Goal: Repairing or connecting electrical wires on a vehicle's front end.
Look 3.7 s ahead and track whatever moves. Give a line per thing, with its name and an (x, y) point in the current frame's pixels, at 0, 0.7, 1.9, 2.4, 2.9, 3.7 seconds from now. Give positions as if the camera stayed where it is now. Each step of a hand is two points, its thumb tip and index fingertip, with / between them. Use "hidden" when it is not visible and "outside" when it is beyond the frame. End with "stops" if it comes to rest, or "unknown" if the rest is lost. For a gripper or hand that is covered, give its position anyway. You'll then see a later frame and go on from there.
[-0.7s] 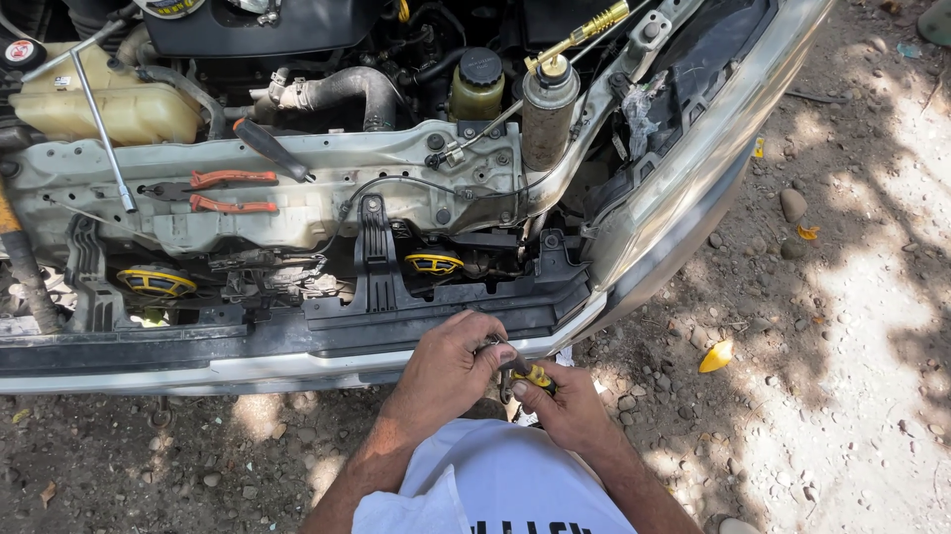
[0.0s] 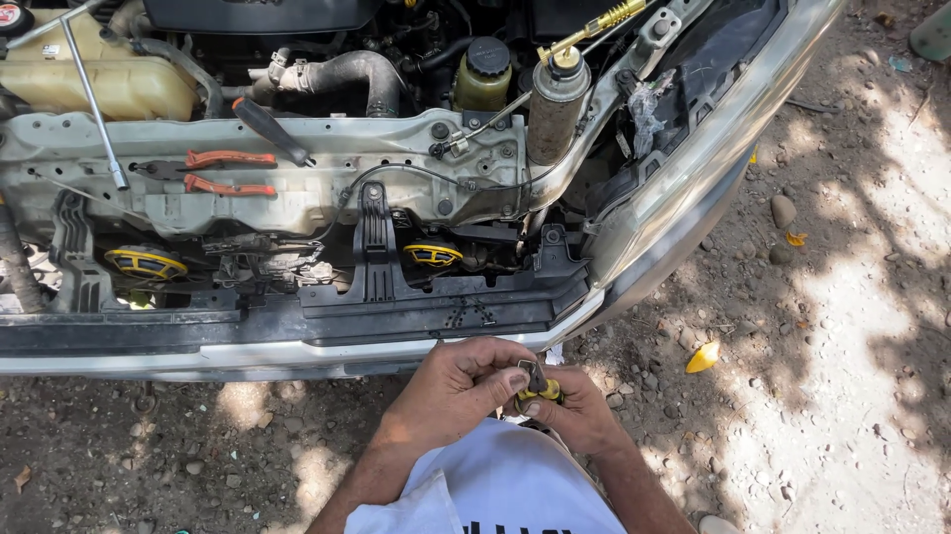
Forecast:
left hand: (517, 377)/(532, 362) (505, 369)/(520, 351) (518, 365)/(529, 351) (520, 373)/(530, 345) (499, 354)/(504, 337) (489, 350)/(501, 335)
right hand: (526, 407)/(511, 396) (519, 410)/(509, 396) (511, 392)/(514, 399) (517, 389)/(509, 393) (510, 388)/(506, 352) (529, 409)/(510, 402)

